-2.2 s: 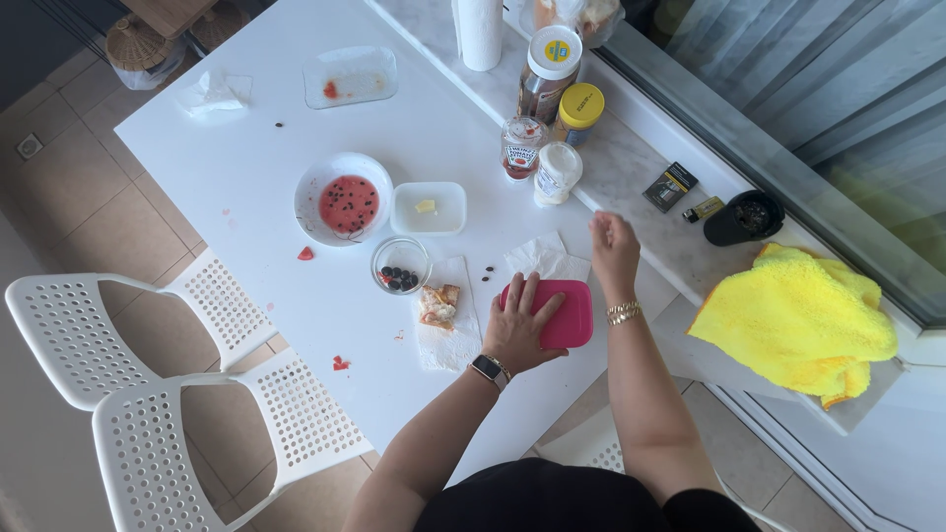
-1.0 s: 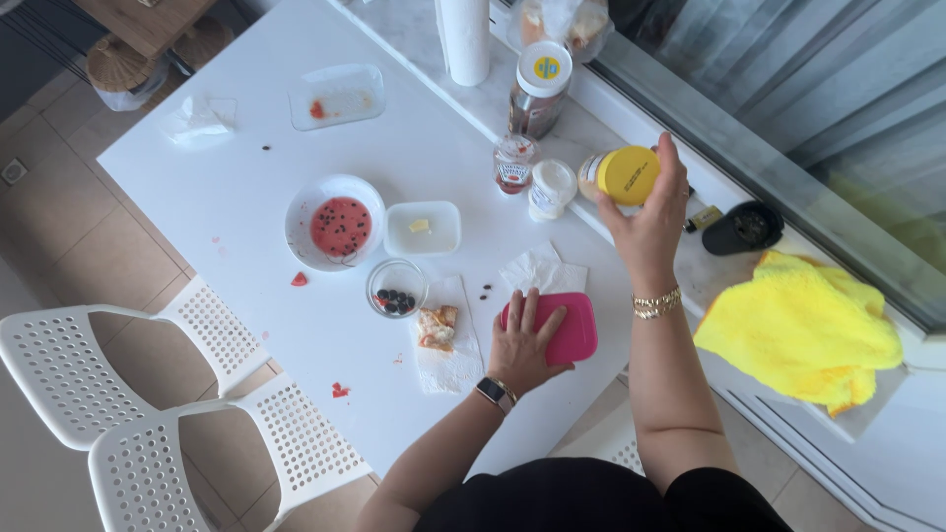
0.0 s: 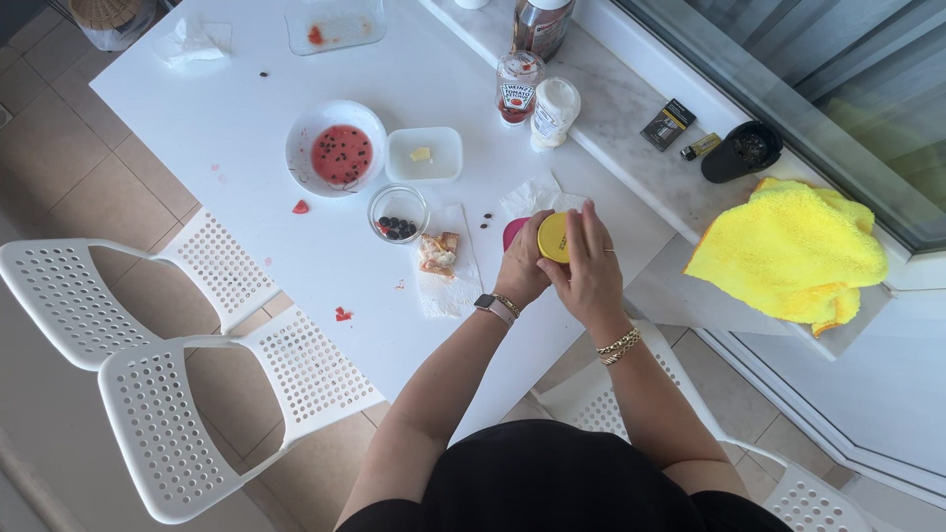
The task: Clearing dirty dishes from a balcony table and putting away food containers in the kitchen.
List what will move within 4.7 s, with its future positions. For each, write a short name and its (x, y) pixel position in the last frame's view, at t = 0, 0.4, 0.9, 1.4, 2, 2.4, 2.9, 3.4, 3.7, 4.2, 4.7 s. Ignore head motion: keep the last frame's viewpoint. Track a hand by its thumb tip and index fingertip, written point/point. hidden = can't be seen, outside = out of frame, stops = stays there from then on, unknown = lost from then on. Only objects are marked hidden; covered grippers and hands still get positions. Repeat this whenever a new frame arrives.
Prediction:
peanut butter jar with yellow lid: (557, 239) (559, 238) (553, 237) (562, 242) (563, 242) (598, 280) (670, 531) outside outside outside outside
plastic container with pink lid: (520, 236) (520, 236) (520, 236) (520, 236) (543, 248) (566, 274) (645, 503) outside outside outside outside
left hand: (572, 262)/(551, 210) (570, 264)/(549, 214) (570, 256)/(554, 216) (581, 273)/(553, 216) (516, 257)/(507, 255) (535, 278)/(525, 269) (589, 446)/(580, 434) outside outside outside outside
right hand: (539, 259)/(569, 209) (553, 271)/(552, 252) (530, 262)/(544, 220) (577, 275)/(596, 245) (542, 280)/(570, 221) (562, 310)/(603, 246) (608, 519)/(718, 484) outside outside outside outside

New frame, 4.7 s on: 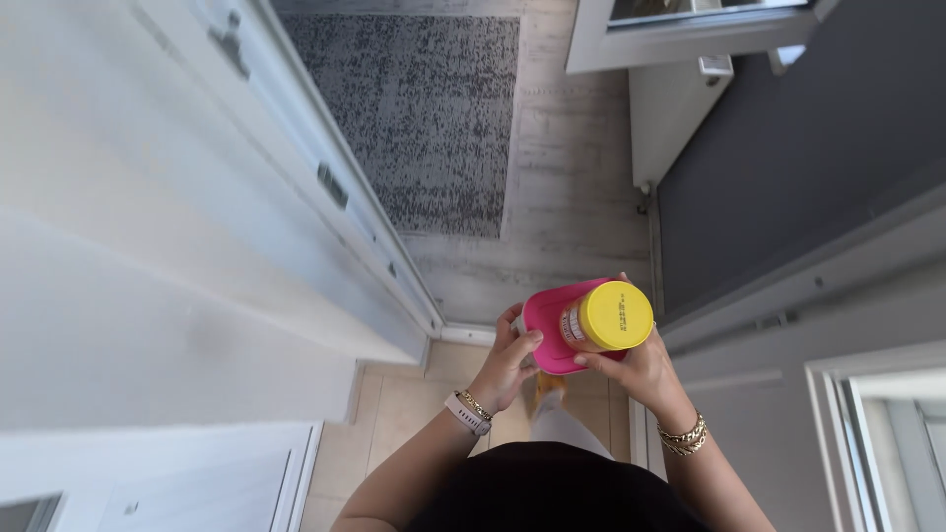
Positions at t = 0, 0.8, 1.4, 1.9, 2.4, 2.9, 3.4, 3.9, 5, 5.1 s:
peanut butter jar with yellow lid: (608, 318) outside outside outside outside outside outside outside outside outside
plastic container with pink lid: (566, 327) outside outside outside outside outside outside outside outside outside
left hand: (536, 332)/(523, 306) (467, 31)/(464, 43) outside outside outside outside outside outside outside outside
right hand: (577, 363)/(587, 319) (497, 26)/outside outside outside outside outside outside outside outside outside

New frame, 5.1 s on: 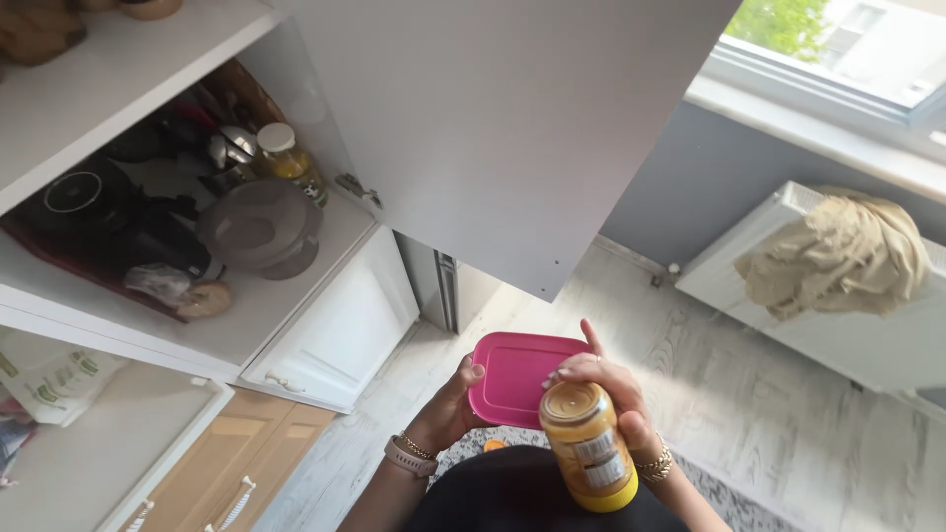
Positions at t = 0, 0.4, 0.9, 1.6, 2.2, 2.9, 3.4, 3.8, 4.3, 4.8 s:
peanut butter jar with yellow lid: (587, 445) (587, 398) (437, 294) (238, 181) outside outside outside outside outside hidden
plastic container with pink lid: (528, 380) (516, 360) (416, 321) (284, 267) (242, 245) (127, 135) (25, 89) outside outside hidden
left hand: (483, 362)/(506, 347) (471, 351)/(480, 327) (377, 337)/(373, 319) (205, 284)/(201, 263) (151, 274)/(152, 255) (85, 205)/outside outside (124, 201)/(38, 163) (454, 307)/(464, 294) (813, 426)/(828, 416)
right hand: (648, 420)/(562, 376) (618, 397)/(559, 343) (475, 306)/(452, 232) (262, 228)/(264, 155) (167, 22)/outside (176, 161)/(145, 37) (42, 75)/outside (145, 158)/(133, 79) (479, 294)/(489, 261) (873, 443)/(894, 421)

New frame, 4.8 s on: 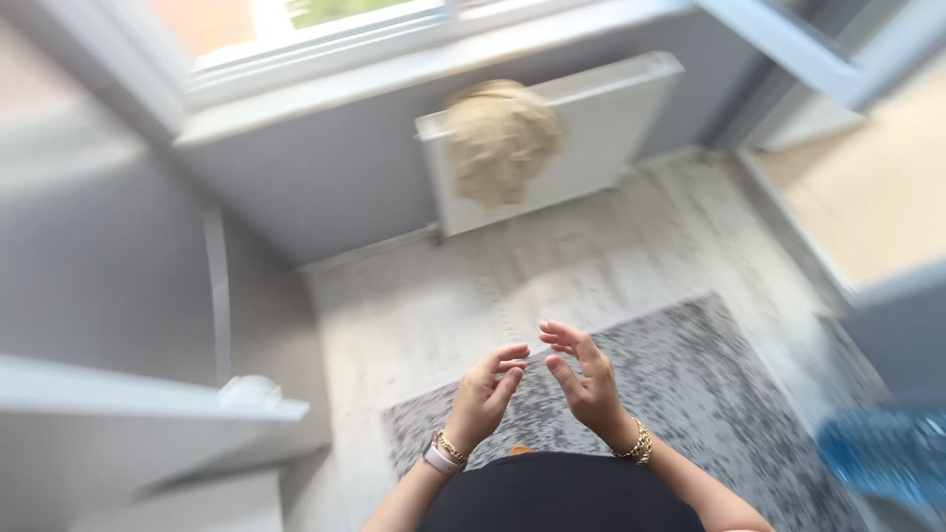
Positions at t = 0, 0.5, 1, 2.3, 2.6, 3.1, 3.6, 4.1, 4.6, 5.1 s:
left hand: (519, 374)/(524, 351) (732, 252)/(745, 240) (940, 188)/outside outside outside outside outside outside outside outside
right hand: (548, 360)/(547, 327) (781, 253)/(796, 237) outside outside outside outside outside outside outside outside

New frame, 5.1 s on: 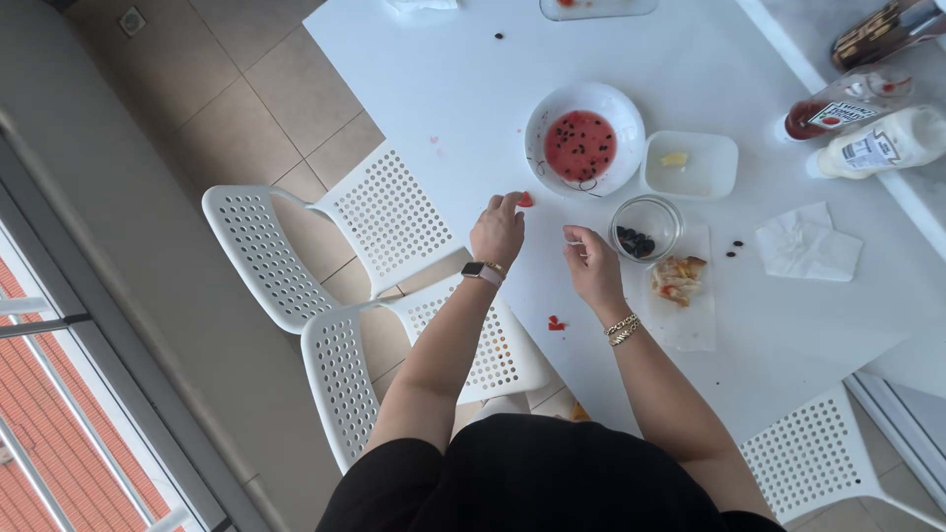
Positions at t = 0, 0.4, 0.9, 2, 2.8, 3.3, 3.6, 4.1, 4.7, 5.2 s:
leftover piece of bread: (678, 279) (678, 279) (678, 279) (669, 284) (579, 155) (568, 159) stops
white paper napkin: (684, 307) (684, 307) (684, 307) (661, 310) (653, 311) (633, 326) (655, 332) (770, 251) (696, 265) (608, 302)
left hand: (518, 214)/(518, 197) (530, 214)/(530, 202) (530, 218)/(527, 210) (645, 343)/(656, 326) (613, 344)/(615, 339) (620, 333)/(624, 319) (641, 322)/(642, 315) (681, 340)/(692, 327) (658, 358)/(670, 347) (620, 353)/(628, 344)
right hand: (564, 245)/(566, 228) (570, 240)/(570, 224) (613, 266)/(612, 251) (658, 306)/(697, 253) (568, 171)/(610, 118) (634, 205)/(653, 182) (667, 316)/(677, 290) (761, 249)/(783, 240) (693, 271)/(723, 247) (622, 301)/(618, 285)

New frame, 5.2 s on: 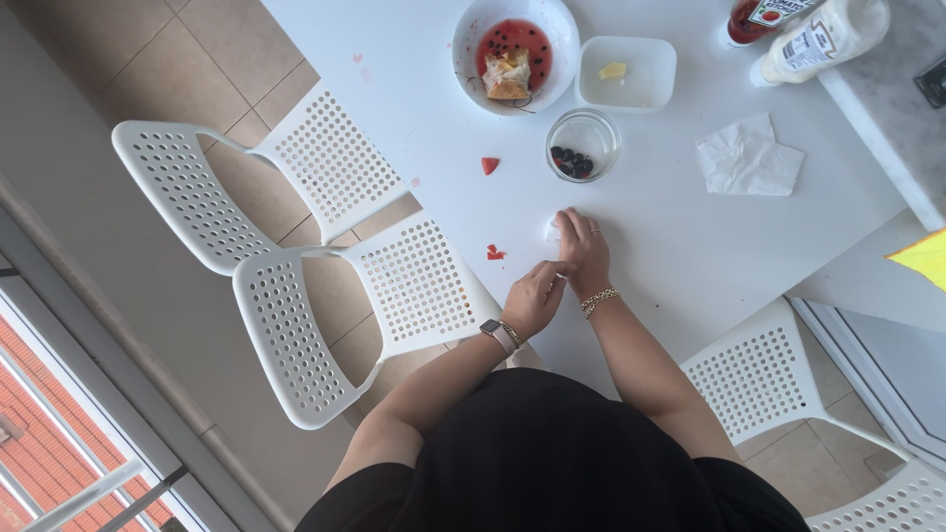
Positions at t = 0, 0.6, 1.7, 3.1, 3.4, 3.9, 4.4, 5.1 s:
white paper napkin: (553, 229) (474, 175) (492, 247) (543, 121) (539, 61) (537, 74) stops
creased white paper napkin: (748, 158) (748, 158) (748, 158) (748, 158) (748, 158) (748, 158) (745, 159) (562, 235)
small triangular watermelon piece: (489, 164) hidden hidden (542, 115) hidden hidden hidden hidden
left hand: (561, 278)/(569, 268) (460, 228)/(464, 219) (459, 230)/(461, 222) (470, 215)/(474, 208) (479, 220)/(482, 199) (483, 197)/(490, 194) (513, 67)/(508, 55) (512, 169)/(517, 156)
right hand: (567, 228)/(563, 211) (488, 174)/(472, 156) (496, 274)/(483, 252) (546, 113)/(543, 96) (543, 61)/(543, 43) (581, 124)/(584, 102) (712, 167)/(735, 139) (540, 243)/(543, 227)

